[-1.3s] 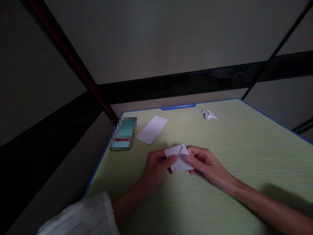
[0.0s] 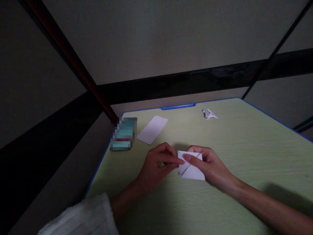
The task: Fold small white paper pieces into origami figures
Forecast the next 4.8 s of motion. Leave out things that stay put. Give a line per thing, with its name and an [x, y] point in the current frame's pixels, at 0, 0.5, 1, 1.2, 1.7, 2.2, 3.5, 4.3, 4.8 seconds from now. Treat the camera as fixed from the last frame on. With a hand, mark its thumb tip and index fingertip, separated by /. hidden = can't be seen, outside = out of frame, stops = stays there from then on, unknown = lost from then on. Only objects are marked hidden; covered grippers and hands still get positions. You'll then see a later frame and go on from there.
folded white paper square: [191, 165] [185, 162] [183, 162] [182, 163] [181, 165] [183, 166] [188, 174] [186, 169] [183, 168]
left hand: [180, 164]/[187, 163] [180, 157]/[179, 158] [178, 156]/[176, 157] [177, 156]/[175, 156] [178, 156]/[172, 158] [178, 157]/[170, 156] [180, 153]/[174, 172] [177, 153]/[175, 169] [180, 157]/[178, 172]
right hand: [183, 156]/[188, 163] [180, 157]/[183, 161] [178, 158]/[183, 163] [179, 158]/[180, 166] [176, 162]/[181, 168] [178, 165]/[182, 171] [179, 170]/[183, 177] [181, 164]/[182, 171] [179, 170]/[179, 171]

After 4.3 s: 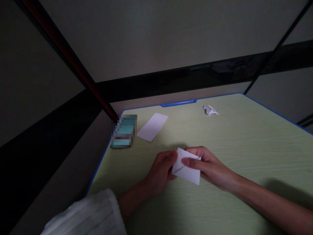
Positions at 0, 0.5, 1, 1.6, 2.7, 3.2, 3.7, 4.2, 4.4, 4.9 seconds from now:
folded white paper square: [187, 166] [184, 165] [183, 156] [181, 159] [177, 155] stops
left hand: [177, 149]/[176, 166] [181, 154]/[179, 169] [178, 147]/[171, 159] [183, 155]/[183, 161] [179, 152]/[181, 151] [181, 152]/[182, 152] [182, 153]/[182, 152] [180, 152]/[180, 151] [180, 152]/[181, 151] [181, 152]/[183, 153]
right hand: [182, 161]/[182, 168] [180, 167]/[179, 167] [181, 162]/[181, 156] [184, 155]/[186, 145] [185, 155]/[185, 159] [185, 159]/[188, 160] [186, 160]/[187, 155] [185, 157]/[186, 154] [184, 153]/[186, 154] [185, 153]/[188, 155]

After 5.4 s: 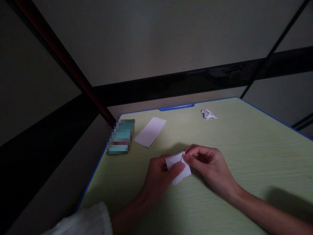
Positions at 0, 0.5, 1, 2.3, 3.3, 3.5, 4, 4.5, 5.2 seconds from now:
folded white paper square: [178, 167] [177, 166] [177, 168] [174, 167] [173, 168] [173, 167] [174, 166] [179, 169] [178, 174]
left hand: [184, 164]/[182, 167] [183, 164]/[182, 164] [183, 164]/[181, 165] [181, 164]/[176, 167] [181, 164]/[179, 165] [180, 164]/[177, 167] [179, 165]/[179, 167] [179, 168]/[178, 172] [176, 174]/[176, 177]
right hand: [182, 161]/[186, 163] [183, 160]/[185, 159] [181, 159]/[184, 160] [180, 159]/[185, 161] [180, 161]/[185, 162] [178, 164]/[185, 165] [181, 164]/[189, 173] [180, 170]/[187, 174] [184, 169]/[186, 168]

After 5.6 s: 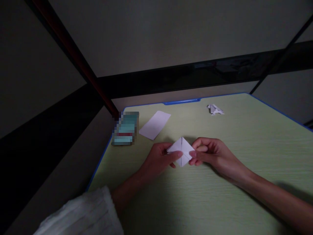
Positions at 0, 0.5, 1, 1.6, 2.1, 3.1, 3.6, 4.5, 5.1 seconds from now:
folded white paper square: [182, 151] [181, 154] [184, 159] [185, 159] [183, 156] [180, 158] [177, 151] stops
left hand: [184, 154]/[183, 154] [184, 152]/[182, 159] [188, 160]/[187, 158] [189, 159]/[187, 161] [187, 158]/[187, 163] [185, 157]/[184, 159] [181, 149]/[178, 155] [184, 152]/[181, 158] [182, 150]/[178, 156]
right hand: [188, 155]/[192, 154] [187, 161]/[193, 157] [190, 156]/[193, 147] [190, 158]/[191, 159] [192, 158]/[189, 159] [193, 161]/[188, 165] [186, 156]/[189, 159] [187, 161]/[190, 160] [184, 159]/[189, 166]

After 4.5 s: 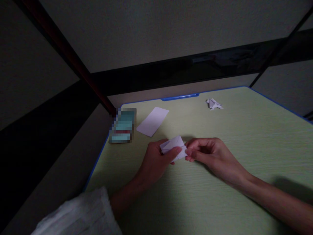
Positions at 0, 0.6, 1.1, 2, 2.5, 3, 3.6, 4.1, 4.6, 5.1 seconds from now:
folded white paper square: [174, 148] [173, 147] [177, 152] [176, 148] [176, 147] [180, 158] [181, 162] [183, 163] [186, 164] [179, 157]
left hand: [182, 148]/[179, 154] [180, 147]/[176, 153] [184, 153]/[180, 158] [181, 149]/[179, 153] [182, 150]/[180, 153] [185, 158]/[182, 162] [186, 161]/[188, 167] [187, 162]/[184, 166] [188, 162]/[186, 169] [185, 153]/[184, 159]
right hand: [185, 157]/[188, 156] [182, 155]/[187, 162] [184, 155]/[189, 160] [184, 155]/[190, 160] [185, 156]/[191, 162] [186, 159]/[189, 169] [195, 165]/[197, 177] [186, 169]/[194, 175] [196, 165]/[199, 174] [182, 163]/[186, 169]

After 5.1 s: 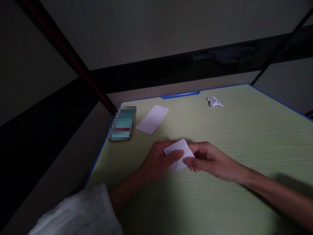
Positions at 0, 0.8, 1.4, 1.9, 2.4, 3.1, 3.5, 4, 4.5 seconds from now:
folded white paper square: [179, 155] [185, 148] [187, 155] [192, 147] [197, 147] [200, 147] [194, 152] [183, 153] [181, 149]
left hand: [186, 151]/[185, 156] [181, 144]/[173, 155] [182, 147]/[177, 153] [181, 147]/[179, 154] [182, 150]/[181, 160] [183, 151]/[188, 161] [184, 148]/[186, 157] [186, 151]/[185, 155] [182, 150]/[184, 154]
right hand: [183, 161]/[187, 166] [192, 147]/[203, 159] [189, 144]/[197, 154] [189, 146]/[195, 152] [193, 145]/[199, 150] [196, 142]/[202, 147] [190, 149]/[195, 155] [189, 149]/[199, 158] [194, 144]/[196, 151]

